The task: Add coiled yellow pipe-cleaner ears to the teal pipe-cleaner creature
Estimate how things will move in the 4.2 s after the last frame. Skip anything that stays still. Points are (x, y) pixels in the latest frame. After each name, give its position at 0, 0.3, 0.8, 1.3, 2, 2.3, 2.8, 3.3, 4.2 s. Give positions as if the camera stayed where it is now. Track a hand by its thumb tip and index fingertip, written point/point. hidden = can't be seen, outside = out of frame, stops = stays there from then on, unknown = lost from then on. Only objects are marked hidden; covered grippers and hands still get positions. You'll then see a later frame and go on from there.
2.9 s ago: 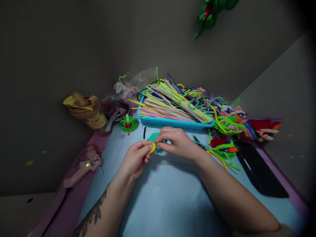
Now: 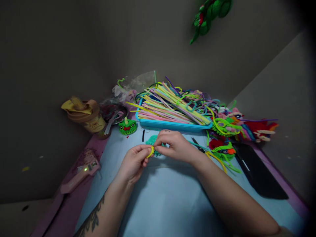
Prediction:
coiled yellow pipe-cleaner ear: (152, 151) (152, 151) (152, 152) (153, 151) (155, 149) (155, 146) (154, 147) (154, 145) (152, 143)
left hand: (153, 149)/(153, 149) (153, 149)/(153, 149) (153, 149)/(153, 149) (154, 148)/(153, 148) (151, 151)/(154, 149) (150, 148)/(152, 145) (152, 150)/(152, 156) (152, 149)/(154, 149) (152, 145)/(148, 142)
right hand: (156, 147)/(155, 151) (155, 146)/(155, 151) (155, 147)/(155, 151) (157, 145)/(156, 148) (159, 147)/(157, 151) (161, 144)/(160, 147) (161, 143)/(160, 147) (162, 142)/(161, 146) (161, 140)/(160, 144)

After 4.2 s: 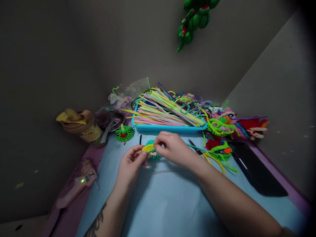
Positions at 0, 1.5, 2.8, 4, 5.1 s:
left hand: (148, 151)/(144, 148) (147, 153)/(147, 161) (145, 157)/(145, 158) stops

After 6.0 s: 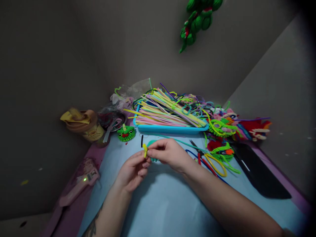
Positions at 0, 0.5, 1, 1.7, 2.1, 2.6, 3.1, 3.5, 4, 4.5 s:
coiled yellow pipe-cleaner ear: (146, 151) (146, 152) (148, 153) (147, 153) (148, 153) (151, 154) (150, 152) (150, 152) (152, 152) (153, 152)
left hand: (149, 157)/(149, 154) (146, 155)/(144, 159) (147, 155)/(144, 159) (147, 155)/(144, 159) (148, 156)/(145, 159) (152, 153)/(153, 164) (149, 153)/(151, 165) (148, 155)/(148, 165) (150, 156)/(150, 165) (150, 156)/(152, 161)
right hand: (147, 153)/(145, 154) (154, 147)/(150, 146) (153, 151)/(150, 151) (154, 151)/(149, 151) (154, 150)/(150, 152) (155, 150)/(152, 150) (157, 149)/(152, 148) (156, 149)/(154, 150) (155, 148)/(156, 150) (159, 146)/(159, 151)

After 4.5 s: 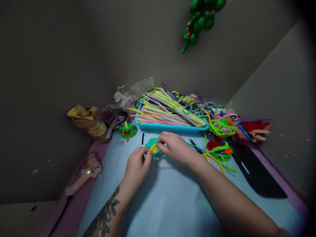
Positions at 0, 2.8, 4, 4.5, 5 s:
coiled yellow pipe-cleaner ear: (154, 149) (161, 145) (158, 145) stops
pink hot glue gun: (86, 175) (87, 173) (140, 177) stops
left hand: (150, 152)/(152, 156) (86, 176)/(85, 174) (141, 178)/(142, 172) stops
right hand: (159, 143)/(159, 147) (168, 138)/(167, 143) (166, 139)/(164, 143) stops

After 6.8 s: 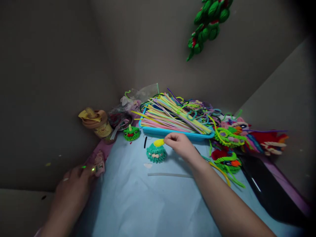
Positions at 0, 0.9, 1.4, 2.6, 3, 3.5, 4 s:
coiled yellow pipe-cleaner ear: (159, 143) (160, 139) (163, 138) (157, 147) (155, 144) (158, 146) (156, 148)
right hand: (165, 141)/(165, 144) (165, 137)/(166, 140) (168, 136)/(168, 139) (161, 143)/(161, 145) (158, 141)/(159, 142) (161, 143)/(161, 144) (159, 143)/(159, 146)

